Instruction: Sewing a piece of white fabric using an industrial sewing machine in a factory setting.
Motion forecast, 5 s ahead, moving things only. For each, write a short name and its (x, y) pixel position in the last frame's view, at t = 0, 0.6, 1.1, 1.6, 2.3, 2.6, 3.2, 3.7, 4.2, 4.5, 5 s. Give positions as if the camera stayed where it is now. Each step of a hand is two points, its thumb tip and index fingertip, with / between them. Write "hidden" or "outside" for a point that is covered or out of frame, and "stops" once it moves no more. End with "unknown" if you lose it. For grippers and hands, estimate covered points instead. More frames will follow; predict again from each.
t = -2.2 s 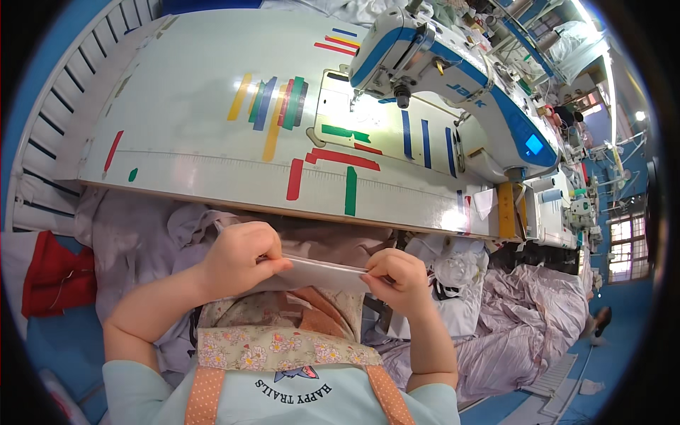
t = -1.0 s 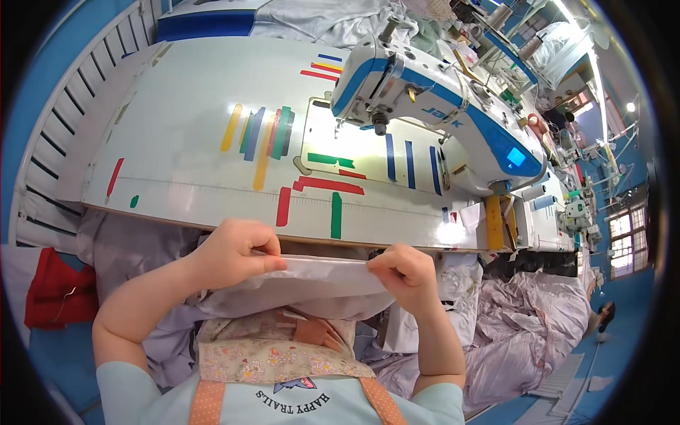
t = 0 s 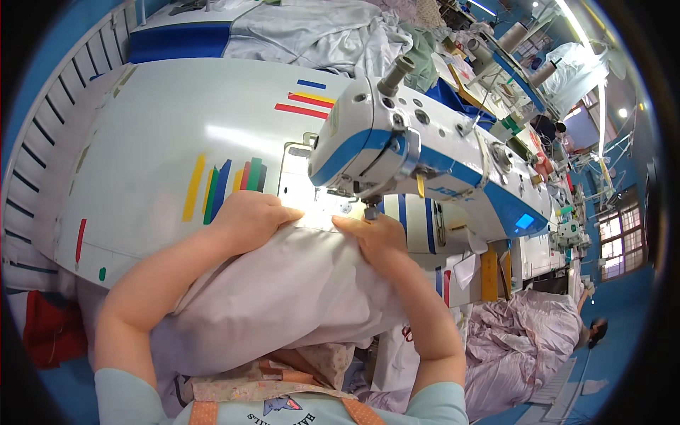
large white fabric piece: (282, 292) (289, 276) (286, 275) (287, 273) (290, 278) (288, 277) (290, 276) (292, 281) stops
left hand: (286, 221)/(297, 218) (292, 204)/(300, 204) (294, 203)/(296, 204) (297, 217)/(308, 214) (291, 211)/(306, 208) (292, 213)/(305, 211) (296, 218)/(308, 217) (291, 200)/(300, 203) (291, 198)/(303, 199) (291, 197)/(303, 199) (244, 302)/(253, 280)
right hand: (360, 233)/(343, 222) (368, 235)/(362, 224) (362, 212)/(362, 198) (349, 222)/(356, 202) (356, 220)/(365, 200) (357, 211)/(365, 192) (352, 209)/(359, 193) (376, 207)/(384, 191) (382, 212)/(387, 202) (385, 212)/(389, 202) (382, 221)/(386, 210)

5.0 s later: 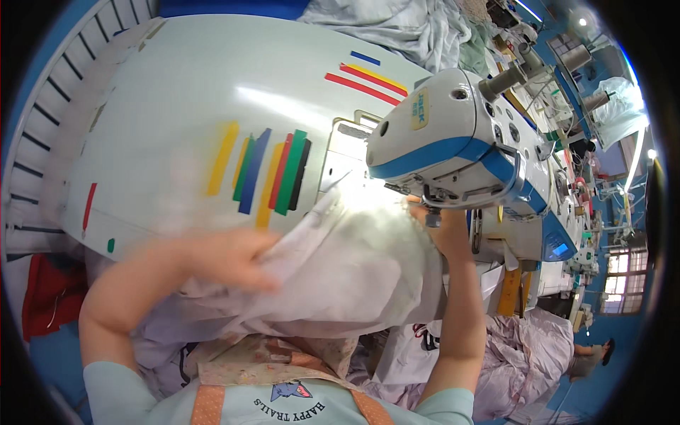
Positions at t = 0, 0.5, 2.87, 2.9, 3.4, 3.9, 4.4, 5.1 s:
large white fabric piece: (319, 271) (206, 348) (220, 144) (223, 142) (238, 146) (247, 212) (221, 225) (232, 240)
left hand: (271, 291)/(281, 265) (132, 418)/(130, 395) (261, 170)/(279, 127) (268, 186)/(285, 146) (311, 168)/(338, 133) (230, 280)/(239, 244) (297, 364)/(312, 352) (313, 379)/(325, 374)
right hand: (420, 215)/(425, 204) (177, 404)/(130, 375) (387, 238)/(390, 229) (385, 239)/(387, 230) (334, 315)/(329, 299) (329, 351)/(333, 322) (323, 356)/(345, 328) (329, 365)/(336, 347)

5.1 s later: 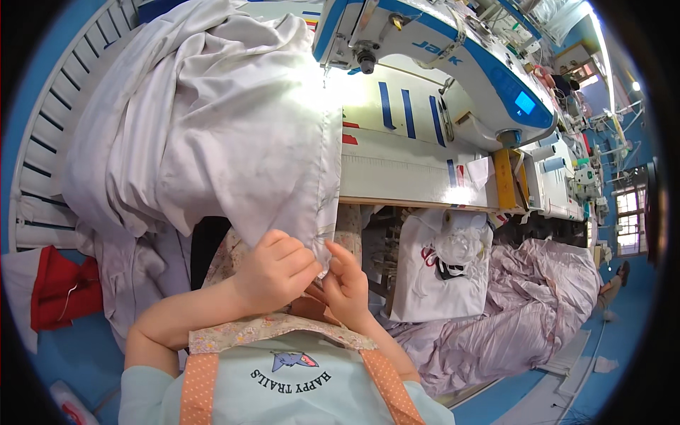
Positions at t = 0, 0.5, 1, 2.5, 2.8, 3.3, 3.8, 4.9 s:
large white fabric piece: (218, 133) (217, 128) (215, 116) (238, 74) (225, 79) (214, 85) (222, 70) (222, 66)
left hand: (307, 277)/(317, 265) (309, 282)/(316, 264) (233, 295)/(248, 272) (295, 95)/(303, 82) (289, 105)/(301, 81) (301, 168)/(317, 148) (295, 143)/(319, 122) (304, 96)/(312, 91)
right hand: (327, 273)/(328, 242) (331, 264)/(323, 258) (320, 255)/(316, 252) (333, 184)/(330, 176) (333, 161)/(328, 153) (335, 164)/(332, 155) (337, 149)/(330, 138) (354, 131)/(341, 117)

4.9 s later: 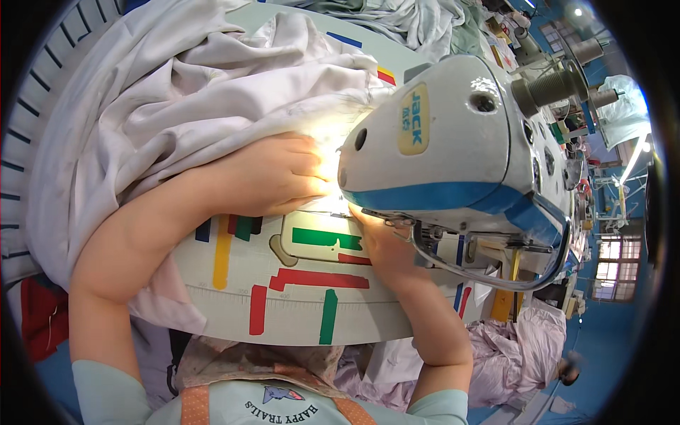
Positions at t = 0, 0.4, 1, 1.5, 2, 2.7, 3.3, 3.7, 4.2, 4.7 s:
large white fabric piece: (197, 117) (189, 122) (163, 147) (210, 192) (202, 178) (193, 170) (190, 163) (192, 180) (191, 173) (186, 167)
left hand: (311, 199)/(324, 192) (280, 192)/(298, 177) (236, 296)/(252, 282) (249, 240)/(263, 200) (224, 270)/(224, 227) (280, 234)/(291, 176) (327, 159)/(323, 149) (304, 210)/(314, 189) (265, 339)/(306, 292) unknown
right hand: (365, 227)/(353, 207) (371, 217)/(360, 203) (297, 349)/(304, 288) (293, 410)/(287, 385) (288, 392)/(280, 372) (261, 376)/(256, 356) (298, 330)/(296, 323) (296, 375)/(290, 370) (392, 331)/(393, 330) (448, 327)/(446, 326)

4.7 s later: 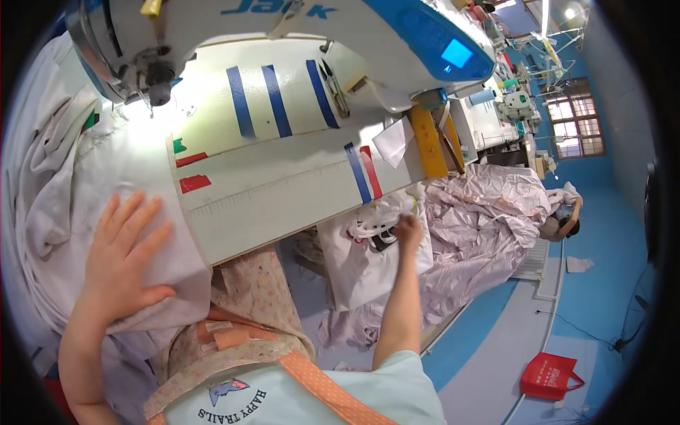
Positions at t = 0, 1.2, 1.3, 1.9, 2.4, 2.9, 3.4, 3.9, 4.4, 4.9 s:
thin white ribbon strip: hidden (449, 210) (454, 218) (448, 224) (194, 243) (156, 124) (147, 128) (146, 128) (90, 149) (95, 134)
bunch of white ribbons: (382, 221) (406, 214) (382, 234) stops
right hand: (403, 219)/(401, 218) (457, 224)/(461, 205) (457, 226)/(461, 204) (451, 224)/(448, 207) (213, 233)/(205, 223) (209, 151)/(198, 121) (208, 155)/(214, 123) (206, 150)/(222, 128) (201, 149)/(214, 110) (196, 113)/(198, 84)

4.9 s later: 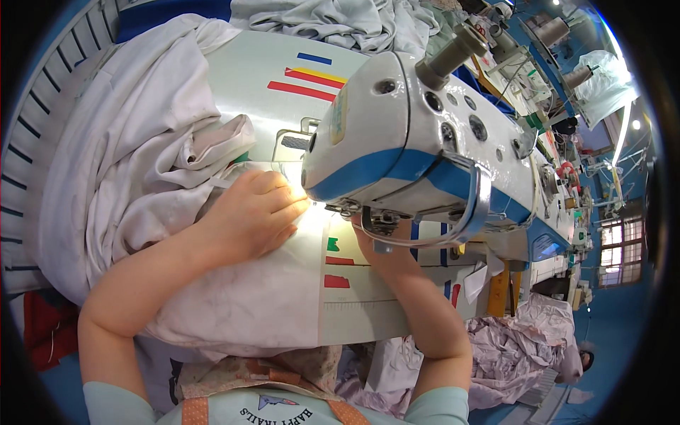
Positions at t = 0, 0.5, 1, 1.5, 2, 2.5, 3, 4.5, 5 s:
large white fabric piece: (181, 197) (185, 203) (186, 208) (187, 199) (186, 195) (200, 187) (200, 195) (187, 177) (192, 185)
left hand: (286, 230)/(305, 207) (277, 265)/(288, 236) (202, 314)/(203, 293) (200, 307)/(199, 282) (195, 233)/(187, 225) (218, 152)/(213, 144) (237, 97)/(234, 87) (208, 300)/(206, 272) (229, 238)/(230, 201)
right hand: (349, 212)/(361, 187) (339, 364)/(333, 352) (293, 376)/(303, 348) (308, 395)/(299, 394) (300, 379)/(297, 377) (313, 336)/(301, 335) (317, 283)/(312, 277) (291, 373)/(286, 369) (301, 357)/(294, 353)

